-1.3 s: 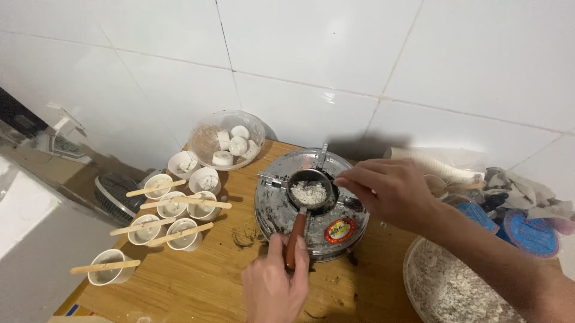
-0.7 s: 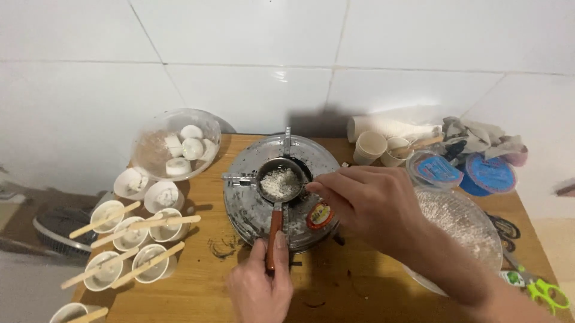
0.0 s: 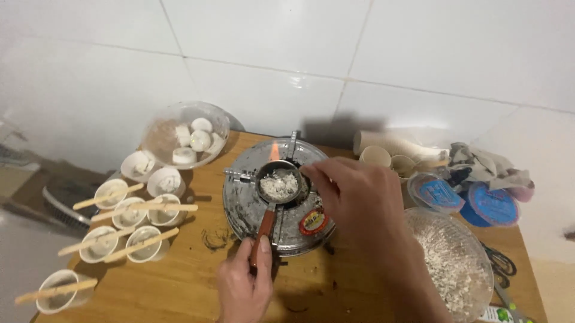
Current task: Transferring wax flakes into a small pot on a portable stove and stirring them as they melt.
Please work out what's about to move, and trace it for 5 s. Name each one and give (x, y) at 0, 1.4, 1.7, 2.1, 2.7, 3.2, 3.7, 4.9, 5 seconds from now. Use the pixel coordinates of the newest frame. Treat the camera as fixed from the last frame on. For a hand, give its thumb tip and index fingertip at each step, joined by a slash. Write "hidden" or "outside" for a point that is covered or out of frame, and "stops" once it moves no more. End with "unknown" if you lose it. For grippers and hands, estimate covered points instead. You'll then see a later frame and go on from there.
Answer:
small metal spoon: (296, 172) (284, 176) (287, 177) (320, 187) (503, 285) (407, 240) (305, 191) (314, 165) (314, 164)
right hand: (307, 169)/(315, 175) (293, 174)/(312, 187) (301, 175)/(317, 189) (334, 207)/(361, 194) (481, 293)/outside (472, 229)/(483, 225) (316, 202)/(339, 202) (327, 167)/(330, 174) (327, 165)/(331, 175)

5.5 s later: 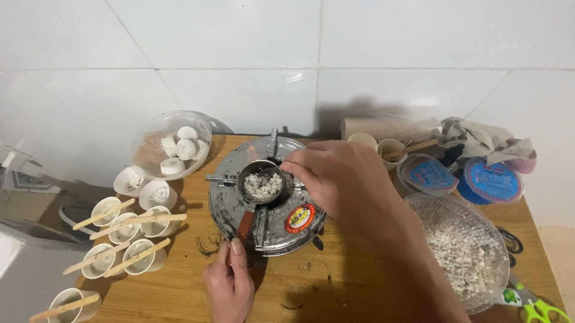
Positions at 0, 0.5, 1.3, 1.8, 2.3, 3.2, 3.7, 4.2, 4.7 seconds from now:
small metal spoon: (274, 168) (267, 176) (259, 177) (265, 191) (260, 187) (265, 185) (276, 174) (269, 195) (269, 179)
right hand: (286, 165)/(299, 172) (279, 170)/(285, 174) (274, 176)/(273, 177) (279, 190)/(283, 193) (281, 194)/(269, 189) (298, 188)/(278, 188) (292, 173)/(299, 176) (282, 191)/(287, 191) (288, 178)/(285, 178)

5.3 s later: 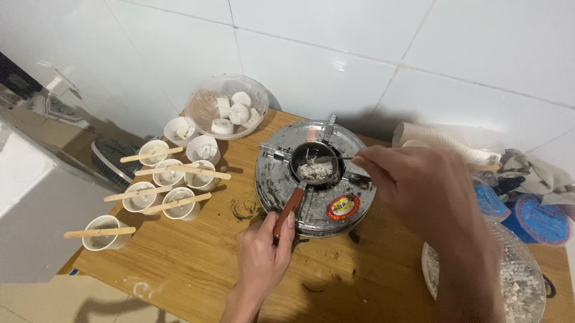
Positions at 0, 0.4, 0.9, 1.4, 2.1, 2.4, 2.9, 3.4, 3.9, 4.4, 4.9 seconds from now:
small metal spoon: (341, 159) (343, 159) (334, 158) (327, 155) (335, 174) (337, 163) (327, 169) (323, 161) (310, 158) (306, 156) (307, 163)
right hand: (362, 160)/(370, 169) (362, 162)/(362, 158) (350, 159)/(359, 166) (356, 166)/(344, 165) (364, 180)/(353, 178) (355, 180)/(346, 170) (352, 171)/(343, 174) (343, 166)/(333, 168) (315, 160)/(328, 163) (320, 153)/(332, 158) (314, 166)/(315, 163)

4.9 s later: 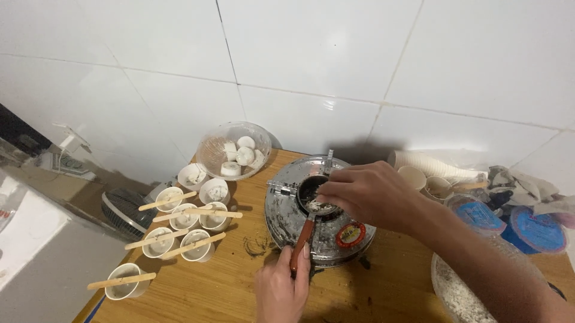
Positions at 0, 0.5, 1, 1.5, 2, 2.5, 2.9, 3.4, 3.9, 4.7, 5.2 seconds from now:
small metal spoon: (315, 196) (315, 199) (325, 202) (328, 207) (325, 198) (336, 195) (342, 193) (332, 187) (329, 195) (336, 208) (342, 207)
right hand: (321, 199)/(322, 196) (322, 200)/(324, 197) (348, 204)/(328, 201) (339, 215)/(338, 209) (336, 201)/(332, 197) (345, 187)/(352, 211) (351, 176)/(353, 205) (341, 190)/(345, 194) (340, 203)/(342, 198) (363, 218)/(345, 210) (355, 222)/(350, 212)

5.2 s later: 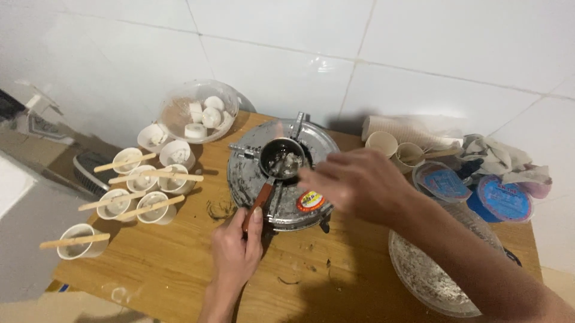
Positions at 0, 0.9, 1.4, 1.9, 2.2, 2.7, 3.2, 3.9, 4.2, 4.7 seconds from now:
small metal spoon: (295, 169) (300, 155) (289, 143) (276, 151) (274, 150) (278, 148) (283, 145) (282, 143) (278, 141) (288, 145)
left hand: (257, 214)/(251, 233) (264, 226)/(257, 237) (263, 221)/(255, 235) stops
right hand: (307, 185)/(303, 175) (315, 153)/(316, 151) (295, 139)/(314, 142) (283, 146)/(296, 148) (279, 141)/(295, 143) (282, 145)/(297, 148) (304, 140)/(294, 143) (296, 136)/(313, 148) (285, 136)/(302, 145) (290, 128)/(314, 147)

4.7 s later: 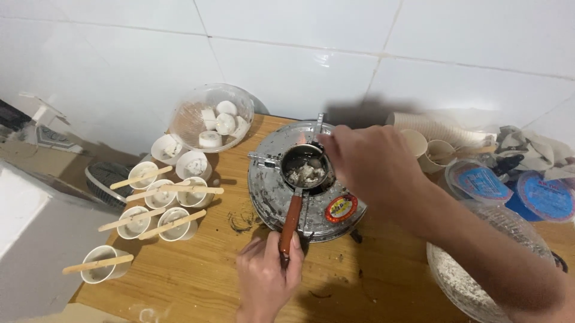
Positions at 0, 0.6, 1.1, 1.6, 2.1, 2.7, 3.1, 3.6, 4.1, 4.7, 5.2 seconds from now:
small metal spoon: (319, 156) (312, 173) (312, 177) (314, 177) (315, 172) (311, 172) (312, 173) (314, 166) (313, 168) (314, 175) (320, 165)
right hand: (321, 139)/(347, 157) (325, 170)/(329, 174) (327, 175)/(325, 178) (325, 179)/(340, 181) (324, 172)/(340, 176) (319, 177)/(345, 183) (322, 178)/(344, 181) (321, 165)/(344, 173) (319, 169)/(337, 173) (323, 171)/(334, 176) (329, 163)/(341, 167)

